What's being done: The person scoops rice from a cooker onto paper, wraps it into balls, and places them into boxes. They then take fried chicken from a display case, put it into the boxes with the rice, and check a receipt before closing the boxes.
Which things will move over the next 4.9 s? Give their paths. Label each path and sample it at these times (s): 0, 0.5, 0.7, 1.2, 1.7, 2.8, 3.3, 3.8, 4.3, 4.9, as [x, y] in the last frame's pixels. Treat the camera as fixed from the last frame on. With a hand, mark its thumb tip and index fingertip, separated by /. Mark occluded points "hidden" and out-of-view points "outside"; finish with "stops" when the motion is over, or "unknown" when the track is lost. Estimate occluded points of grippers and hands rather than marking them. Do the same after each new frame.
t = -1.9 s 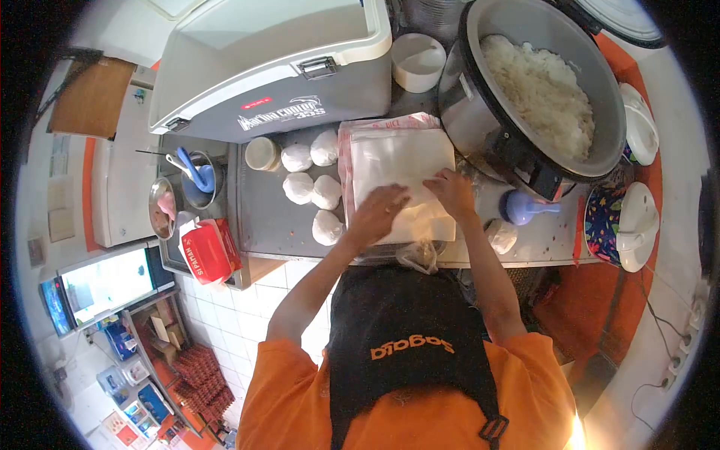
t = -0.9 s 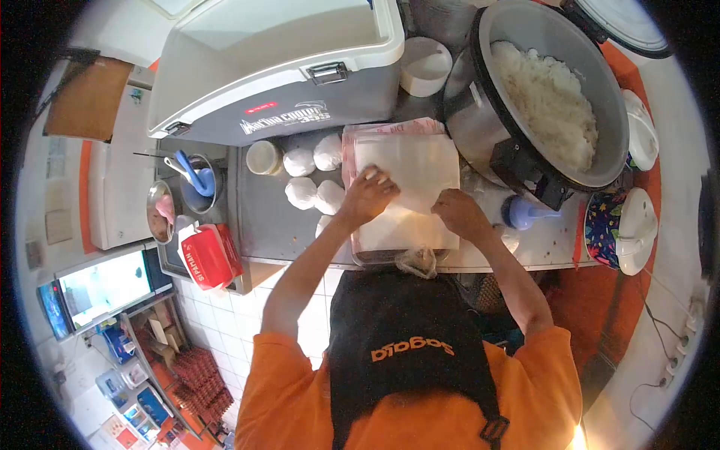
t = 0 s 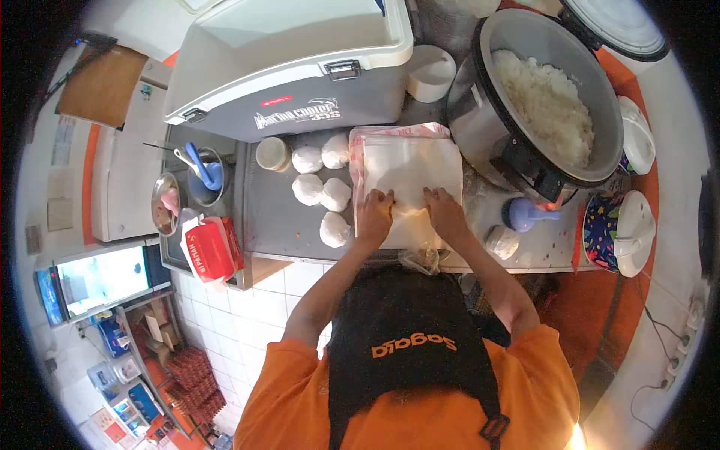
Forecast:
blue rice scoop: [524, 214] [524, 214] [524, 214] [524, 214] [627, 111] [515, 114] [522, 81] [513, 115] [549, 191] [412, 194]
paper-wrapped rice ball: [409, 200] [407, 241] [392, 254] [308, 216] stops
left hand: [391, 205]/[392, 197] [398, 218]/[410, 221] [377, 230]/[386, 228] [306, 205]/[289, 206] [483, 187]/[472, 137] [549, 156]/[543, 130] [545, 162]/[540, 131] [547, 164]/[543, 128] [417, 210]/[403, 171] [403, 233]/[374, 186]
right hand: [429, 204]/[427, 189] [416, 244]/[412, 228] [414, 249]/[418, 219] [545, 222]/[545, 207] [641, 149]/[640, 138] [558, 145]/[558, 144] [559, 108]/[560, 97] [548, 150]/[555, 153] [567, 211]/[555, 229] [413, 207]/[434, 206]

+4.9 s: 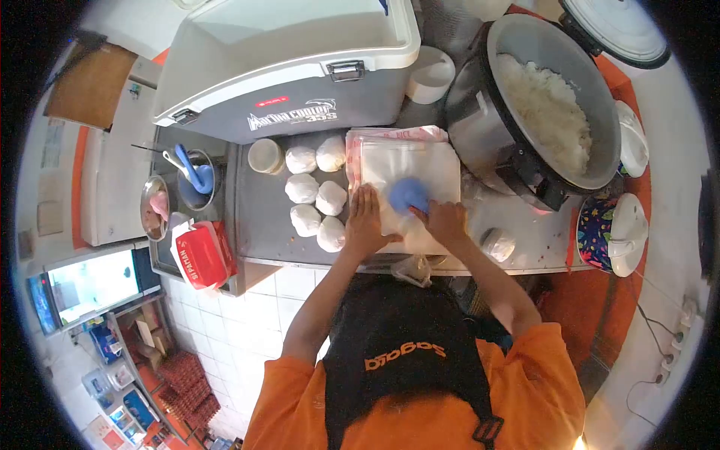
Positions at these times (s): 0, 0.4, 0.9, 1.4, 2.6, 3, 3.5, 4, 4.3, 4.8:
blue rice scoop: [409, 197] [517, 218] [528, 217] stops
paper-wrapped rice ball: [409, 198] [409, 198] [401, 208] [411, 207] [406, 202] [405, 189] [408, 240] [266, 237] [281, 216] [277, 222]
paper-wrapped rice ball: [497, 243] [497, 243] [497, 243] [497, 243] [497, 243] [497, 243] [497, 243] [497, 243] [497, 243] [450, 319]
left hand: [400, 237]/[371, 189] [389, 251]/[392, 231] [389, 214]/[390, 207] [411, 219]/[413, 198] [381, 216]/[389, 209] [391, 201]/[390, 190] [401, 229]/[413, 222] [268, 228]/[264, 220] [283, 205]/[261, 194] [346, 283]/[360, 276]
right hand: [411, 211]/[431, 210] [527, 230]/[534, 226] [430, 222]/[432, 205] [455, 206]/[458, 202] [443, 220]/[436, 213] [436, 202]/[436, 195] [435, 248]/[432, 234] [377, 277]/[387, 253] [501, 241]/[526, 251] [431, 325]/[455, 311]

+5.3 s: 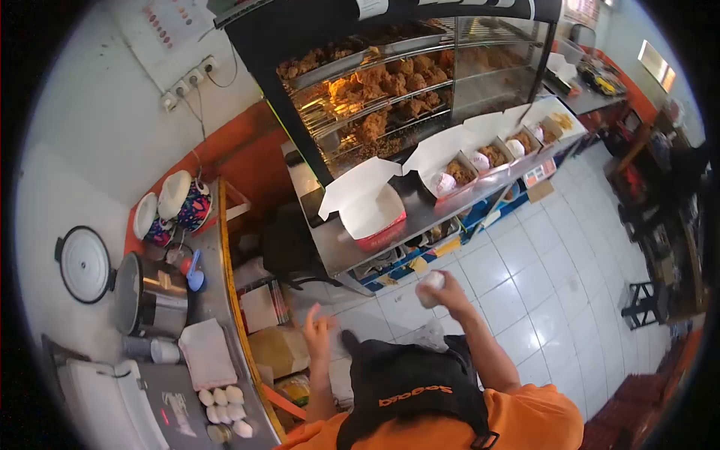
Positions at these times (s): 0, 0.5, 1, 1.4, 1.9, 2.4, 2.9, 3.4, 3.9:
paper-wrapped rice ball: [431, 286] [360, 216] [376, 212] stops
red and white takeaway box: [371, 211] [380, 211] [389, 199] stops
left hand: [327, 316]/[323, 307] [355, 223]/[353, 221] [378, 211]/[369, 207] [530, 223]/[520, 213] [543, 183]/[527, 167] [521, 158]/[518, 157] [530, 142]/[526, 142] [530, 139]/[530, 140] [536, 161]/[526, 153]
right hand: [418, 284]/[428, 273] [353, 221]/[361, 206] [481, 225]/[482, 235] [534, 220]/[528, 219] [549, 167]/[542, 155] [543, 145]/[539, 148] [544, 108]/[535, 112] [562, 114]/[556, 103] [544, 154]/[539, 152]

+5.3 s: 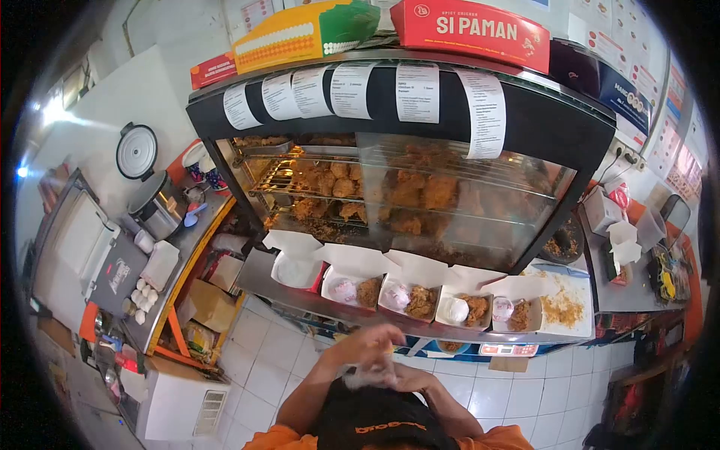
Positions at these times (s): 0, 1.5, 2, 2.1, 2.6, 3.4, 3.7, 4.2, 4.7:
fried chicken piece: hidden [304, 167] [295, 171] [292, 175] [304, 265] [318, 270] stops
takeaway box of rice and chicken: [514, 313] [514, 313] [514, 313] [514, 313] [514, 313] [515, 313] [548, 312] [583, 294] hidden
left hand: [392, 344]/[393, 335] [273, 363]/[273, 357] [247, 333]/[249, 329] [248, 322]/[250, 318] [279, 278]/[278, 268] [434, 334]/[428, 323] [441, 338]/[433, 330] [598, 292]/[596, 288] [613, 242]/[607, 240]
right hand: [382, 375]/[369, 366] [306, 189]/[315, 167] [289, 186]/[306, 163] [288, 189]/[300, 163] [305, 271]/[298, 258] [528, 312]/[530, 306] [554, 303]/[551, 306] [628, 298]/[626, 299] [633, 271]/[630, 271]

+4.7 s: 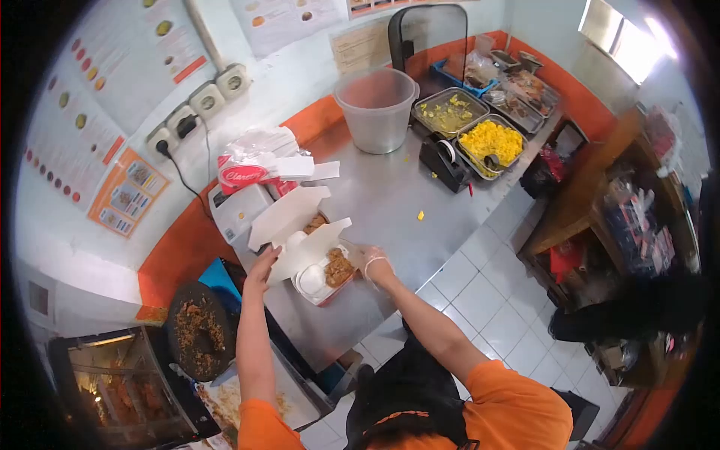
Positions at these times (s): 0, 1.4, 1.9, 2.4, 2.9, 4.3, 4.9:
takeaway box of rice and chicken: outside outside [217, 448] outside [284, 351] hidden hidden
takeaway box of rice and chicken: hidden outside [230, 446] [299, 321] [294, 219] stops
dark takeaway box with white lid: [325, 272] [403, 197] stops
dark takeaway box with white lid: [297, 227] [365, 166] stops
left hand: [279, 251]/[279, 242] outside [205, 446]/[206, 446] outside [259, 361]/[260, 357] outside outside
right hand: [352, 255]/[354, 250] [221, 441]/[222, 434] [243, 417]/[239, 413] [326, 297]/[323, 288] [332, 210]/[338, 210] [192, 449]/[194, 444] [221, 437]/[215, 433]

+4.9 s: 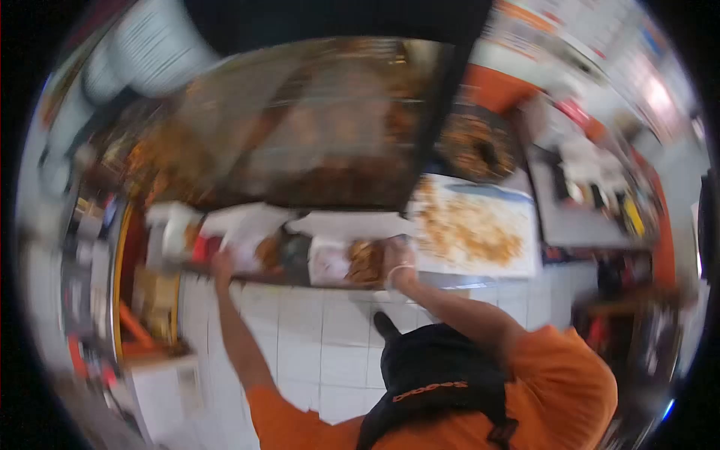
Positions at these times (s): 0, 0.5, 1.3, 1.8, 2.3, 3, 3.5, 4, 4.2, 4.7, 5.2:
red and white box of rice and chicken: [252, 252] [318, 285] [548, 155] stops
takeaway box of rice and chicken: [351, 260] [557, 251] [590, 220] [580, 214] [579, 215] [579, 216] [579, 216] [579, 216] [579, 216] [592, 216] [600, 215]
long paper receipt: [161, 45] [161, 45] [161, 45] [161, 45] [161, 45] [565, 241] [610, 235] [610, 237] [609, 237] [616, 236] [608, 234]
left hand: [229, 246]/[228, 254] [277, 278]/[269, 286] [535, 141]/[525, 143] [550, 162]/[543, 153] [136, 62]/[137, 77] [608, 244]/[604, 218] [626, 253]/[623, 236] [629, 257]/[624, 242] [629, 258]/[623, 244] [596, 233]/[598, 225] [592, 231]/[594, 224]
right hand: [393, 245]/[394, 235] [570, 249]/[568, 241] [598, 214]/[594, 214] [589, 218]/[589, 212] [607, 238]/[605, 236] [612, 211]/[601, 206] [637, 217]/[632, 216] [638, 221]/[635, 219] [638, 221]/[634, 219] [613, 229]/[610, 230] [603, 225]/[600, 224]

